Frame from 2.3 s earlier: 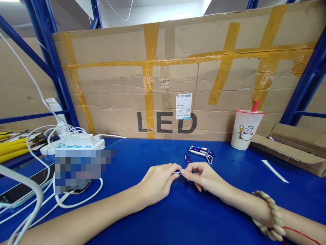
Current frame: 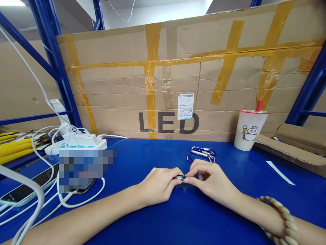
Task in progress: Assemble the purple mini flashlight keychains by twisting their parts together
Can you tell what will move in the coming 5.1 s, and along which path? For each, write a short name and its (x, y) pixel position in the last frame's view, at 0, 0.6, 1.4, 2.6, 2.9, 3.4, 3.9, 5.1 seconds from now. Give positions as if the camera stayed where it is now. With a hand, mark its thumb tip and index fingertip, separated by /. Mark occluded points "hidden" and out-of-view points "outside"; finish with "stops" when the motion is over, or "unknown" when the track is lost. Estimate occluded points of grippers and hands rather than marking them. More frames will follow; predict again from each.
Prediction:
purple mini flashlight: (179, 178) (177, 180) (177, 179) (177, 176) (178, 174) (179, 174) (179, 179) (179, 171)
left hand: (179, 179)/(182, 181) (180, 182)/(182, 180) (180, 182)/(178, 182) (181, 179)/(183, 177) (182, 176)/(186, 173) (181, 176)/(183, 175) (180, 180)/(181, 182) (179, 172)/(182, 171)
right hand: (182, 178)/(187, 180) (183, 179)/(185, 180) (182, 178)/(185, 178) (184, 176)/(185, 174) (184, 175)/(186, 175) (184, 174)/(185, 179) (185, 179)/(186, 181) (184, 173)/(183, 170)

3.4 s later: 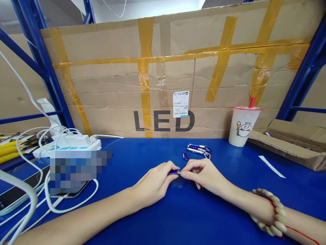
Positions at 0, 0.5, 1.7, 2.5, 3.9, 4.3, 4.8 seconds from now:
left hand: (176, 174)/(179, 173) (176, 178)/(176, 180) (175, 171)/(178, 169) (176, 175)/(178, 178) (177, 180)/(178, 180) (176, 178)/(175, 179) (176, 177)/(175, 177)
right hand: (179, 173)/(181, 177) (180, 178)/(182, 179) (180, 171)/(179, 168) (180, 176)/(180, 175) (178, 177)/(182, 177) (179, 176)/(182, 177) (178, 175)/(181, 175)

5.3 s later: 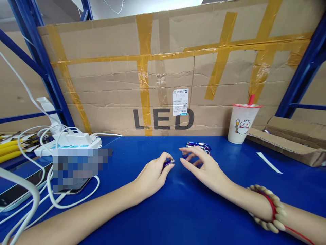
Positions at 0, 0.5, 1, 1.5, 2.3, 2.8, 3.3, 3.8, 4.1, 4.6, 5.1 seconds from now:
purple mini flashlight: (168, 162) (161, 159) (160, 160) (164, 162) (167, 165) (166, 163) (166, 163) (166, 164) (167, 164) (169, 168) (170, 165)
purple carabiner clip: (184, 155) (177, 161) (175, 170) (179, 166) (181, 167) (180, 162) (177, 164) (177, 165) (176, 166) (178, 171) (181, 157)
left hand: (173, 164)/(173, 162) (171, 157)/(164, 162) (169, 159)/(163, 162) (173, 160)/(168, 166) (175, 167)/(170, 170) (176, 167)/(168, 168) (175, 165)/(168, 167) (173, 164)/(171, 169) (173, 165)/(170, 170) (173, 169)/(171, 174) (177, 168)/(172, 169)
right hand: (181, 160)/(179, 151) (179, 169)/(176, 164) (181, 172)/(177, 175) (179, 167)/(177, 169) (178, 171)/(175, 175) (181, 160)/(173, 163) (180, 159)/(176, 168) (176, 168)/(169, 162) (178, 174)/(170, 165) (178, 175)/(178, 179) (183, 163)/(179, 164)

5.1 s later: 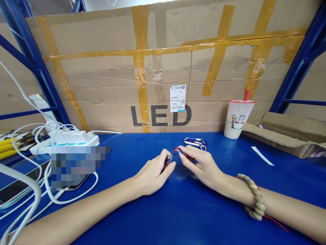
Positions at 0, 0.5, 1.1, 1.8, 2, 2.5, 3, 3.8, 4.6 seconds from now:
purple mini flashlight: (168, 160) (169, 158) (167, 161) (165, 157) (164, 155) (158, 150) (164, 153) (163, 141) (166, 142)
purple carabiner clip: (178, 152) (177, 155) (191, 180) (191, 180) (191, 180) (191, 180) (188, 174) (184, 166) (186, 164)
left hand: (174, 162)/(169, 164) (174, 161)/(170, 165) (172, 161)/(169, 163) (170, 156)/(167, 162) (168, 154)/(165, 160) (163, 148)/(162, 155) (166, 153)/(161, 150) (167, 140)/(162, 140) (170, 142)/(168, 145)
right hand: (180, 157)/(176, 158) (179, 161)/(172, 157) (175, 161)/(168, 154) (175, 161)/(179, 163) (175, 169)/(173, 161) (169, 147)/(171, 146) (166, 153)/(169, 149) (173, 162)/(174, 159) (173, 148)/(173, 151)

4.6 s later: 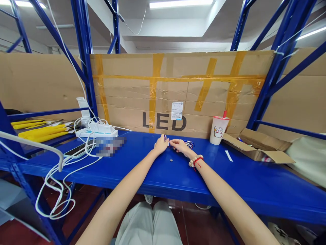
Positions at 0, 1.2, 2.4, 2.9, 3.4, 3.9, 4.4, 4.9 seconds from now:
purple carabiner clip: (173, 145) (173, 140) (172, 140) (170, 140) (171, 141) (171, 142) (171, 140) (170, 138)
right hand: (169, 142)/(169, 144) (170, 140)/(169, 138) (171, 138)/(169, 137) (167, 141)/(166, 140) (167, 141)/(168, 144) (168, 144)/(169, 145) (169, 140)/(170, 144) (171, 138)/(169, 139)

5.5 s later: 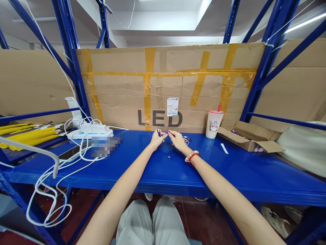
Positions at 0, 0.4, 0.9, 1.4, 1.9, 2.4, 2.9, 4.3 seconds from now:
purple carabiner clip: (168, 133) (167, 134) (168, 133) (168, 141) (168, 143) hidden hidden hidden
right hand: (169, 133)/(166, 132) (168, 134)/(166, 135) (169, 133)/(167, 134) (168, 140)/(167, 144) (167, 138)/(166, 140) (162, 144)/(167, 147) (164, 135)/(163, 134) (162, 151)/(163, 151)

